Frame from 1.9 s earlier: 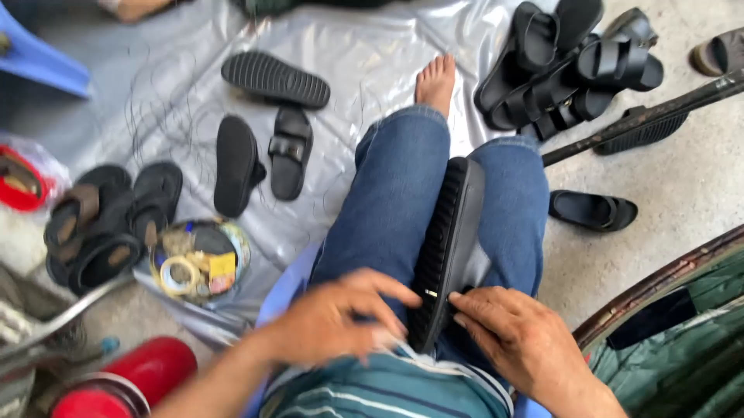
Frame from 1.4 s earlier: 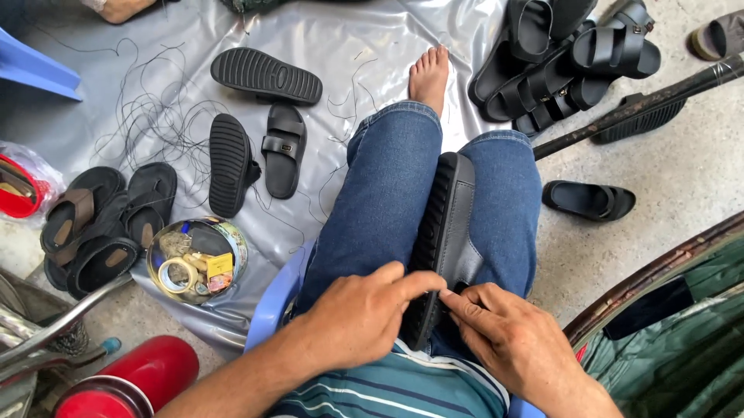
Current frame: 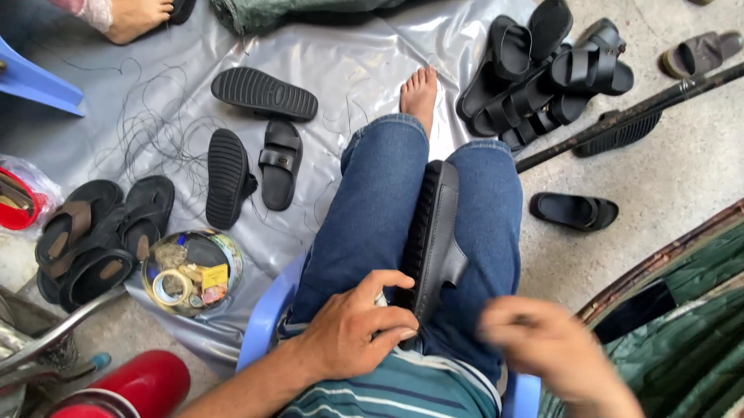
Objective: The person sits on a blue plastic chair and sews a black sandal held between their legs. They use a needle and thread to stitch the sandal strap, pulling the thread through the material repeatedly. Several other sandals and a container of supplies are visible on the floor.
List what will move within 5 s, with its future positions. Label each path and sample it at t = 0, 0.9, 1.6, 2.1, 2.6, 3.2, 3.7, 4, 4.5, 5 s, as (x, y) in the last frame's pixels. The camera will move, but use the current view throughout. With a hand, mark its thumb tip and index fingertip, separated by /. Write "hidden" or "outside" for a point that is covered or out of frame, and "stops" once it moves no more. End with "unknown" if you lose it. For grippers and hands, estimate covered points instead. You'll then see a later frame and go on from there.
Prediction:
stitching awl needle: hidden (466, 308) (437, 295) (433, 290) (429, 290) (429, 294) (415, 290) (425, 294) (424, 290) (477, 295)
thin black thread: hidden hidden hidden hidden hidden hidden hidden (401, 305) (402, 290) (458, 297)
left hand: (407, 329)/(410, 328) (412, 343)/(407, 271) (413, 317)/(408, 285) (419, 313)/(415, 293) (418, 316)/(417, 300) (423, 329)/(412, 302) (409, 320)/(401, 298) (362, 311)/(372, 305) (393, 294)/(401, 269) (426, 326)/(440, 276)
right hand: (488, 335)/(485, 332) (447, 298)/(440, 288) (467, 312)/(432, 290) (470, 311)/(433, 286) (458, 310)/(431, 289) (450, 318)/(430, 291) (436, 308)/(416, 285) (442, 313)/(430, 292) (438, 315)/(426, 290) (522, 335)/(483, 289)

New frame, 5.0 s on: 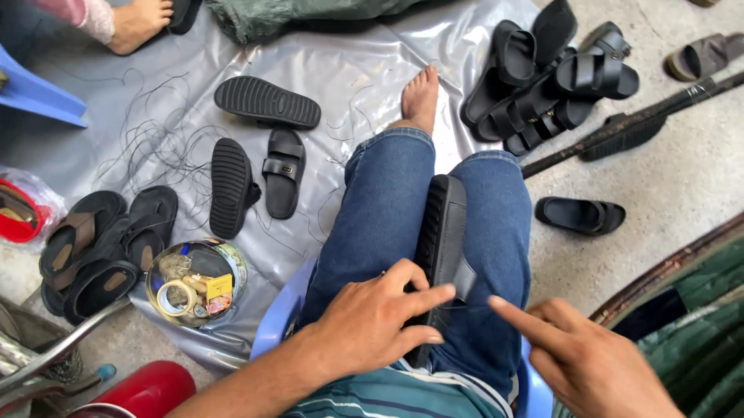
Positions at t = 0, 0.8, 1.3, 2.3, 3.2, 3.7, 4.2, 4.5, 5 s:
stitching awl needle: (487, 304) (506, 313) (521, 320) (713, 325) (485, 311) (447, 297) (445, 295) (444, 296) (435, 296)
thin black thread: (467, 307) (454, 312) (444, 315) hidden hidden hidden hidden hidden hidden
left hand: (438, 340)/(451, 288) (422, 346)/(424, 344) (423, 344)/(427, 342) (394, 336)/(419, 296) (397, 322)/(426, 290) (427, 333)/(423, 294) (432, 324)/(425, 302) (432, 325)/(427, 302) (425, 325)/(422, 304)
right hand: (534, 346)/(493, 299) (517, 329)/(506, 322) (481, 328)/(486, 302) (587, 278)/(645, 331) (463, 307)/(457, 305) (484, 315)/(447, 292) (482, 314)/(445, 293) (478, 323)/(445, 292) (462, 311)/(440, 296)

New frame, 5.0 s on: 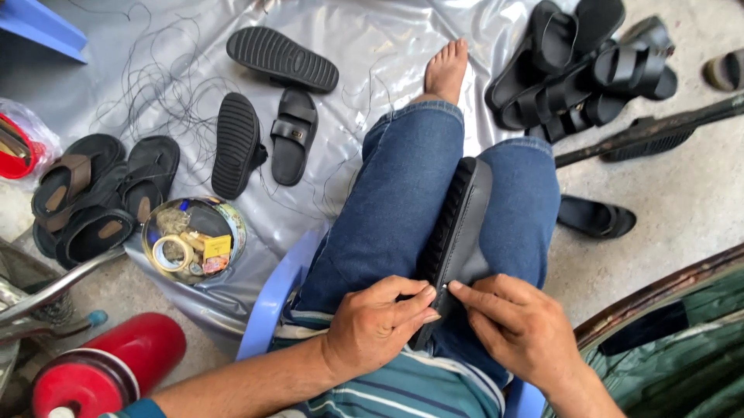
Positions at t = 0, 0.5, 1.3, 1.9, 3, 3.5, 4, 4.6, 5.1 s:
black sandal: (453, 248) (451, 254) (454, 248) (464, 258) (469, 264) (455, 260) (458, 258) (457, 255) (457, 250)
stitching awl needle: (446, 286) (453, 290) (457, 288) (502, 322) (491, 295) (491, 308) (461, 284) (457, 283) (452, 282)
left hand: (433, 314)/(435, 293) (385, 321)/(388, 323) (420, 294)/(467, 270) (449, 291)/(454, 291) (375, 326)/(400, 341) (409, 306)/(429, 280) (445, 320)/(439, 291) (444, 315)/(440, 291) (441, 312)/(447, 291)
right hand: (473, 304)/(452, 287) (473, 316)/(457, 291) (491, 332)/(460, 284) (472, 314)/(462, 312) (476, 290)/(474, 286) (472, 318)/(469, 299) (498, 309)/(463, 283) (487, 316)/(461, 279) (472, 300)/(457, 279)

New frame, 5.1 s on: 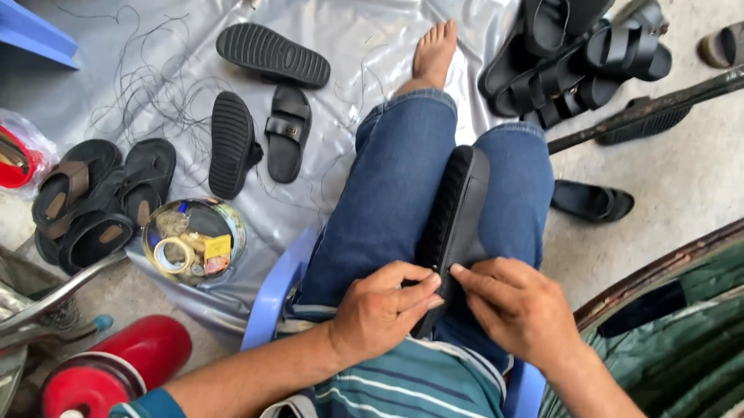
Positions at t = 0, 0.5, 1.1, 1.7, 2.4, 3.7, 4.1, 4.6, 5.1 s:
stitching awl needle: (449, 271) (452, 275) (452, 271) (498, 276) hidden (481, 274) (463, 269) (459, 266) (453, 263)
left hand: (438, 301)/(443, 280) (412, 293)/(422, 295) (413, 270)/(440, 238) (465, 306)/(476, 262) (433, 303)/(440, 299) (318, 193)/(333, 208) (447, 302)/(445, 252) (449, 296)/(445, 274) (443, 291)/(444, 273)
right hand: (469, 288)/(453, 268) (464, 298)/(452, 273) (467, 297)/(452, 268) (537, 317)/(507, 265) (474, 297)/(480, 299) (504, 300)/(475, 259) (496, 292)/(463, 267) (488, 299)/(465, 263) (470, 280)/(456, 265)

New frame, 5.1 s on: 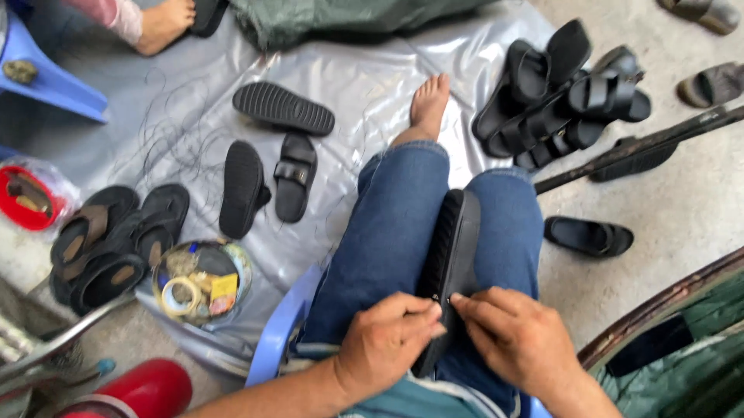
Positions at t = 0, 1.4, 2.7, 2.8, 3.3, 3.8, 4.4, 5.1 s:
stitching awl needle: (449, 300) (498, 305) (486, 324) (485, 320) (492, 313) (614, 335) (653, 282) (468, 299)
thin black thread: hidden hidden (429, 303) (432, 305) (470, 310) (509, 315) hidden hidden
left hand: (440, 328)/(441, 310) (474, 338)/(473, 299) (413, 313)/(422, 282) (415, 317)/(418, 315) (417, 319)/(446, 288) (457, 348)/(431, 262) (425, 307)/(433, 286) (448, 335)/(439, 301)
right hand: (466, 316)/(452, 301) (534, 343)/(499, 298) (484, 324)/(479, 295) (484, 316)/(478, 306) (482, 305)/(470, 295) (585, 314)/(569, 301) (598, 288)/(603, 285) (494, 326)/(470, 288)

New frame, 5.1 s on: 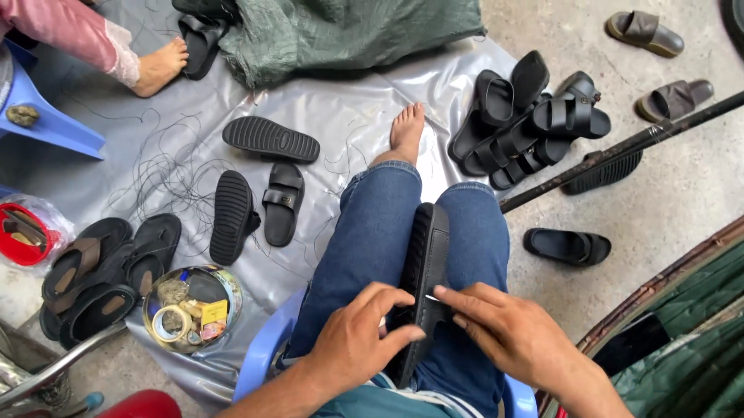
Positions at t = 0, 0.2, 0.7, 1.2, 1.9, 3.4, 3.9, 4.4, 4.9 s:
stitching awl needle: (435, 298) (432, 302) (432, 300) (424, 299) (424, 299) hidden (455, 312) (459, 295) (486, 318)
left hand: (419, 335)/(410, 303) (416, 328)/(412, 302) (417, 328)/(413, 301) (414, 326)/(413, 305) (402, 301)/(412, 294) (418, 342)/(417, 336) (391, 318)/(403, 293) (415, 336)/(407, 276) (296, 244)/(313, 262)
right hand: (460, 322)/(435, 288) (467, 320)/(434, 296) (462, 325)/(435, 296) (449, 315)/(426, 297) (440, 319)/(423, 296) (442, 346)/(442, 344) (453, 316)/(450, 296) (454, 292)/(448, 283) (479, 331)/(469, 286)

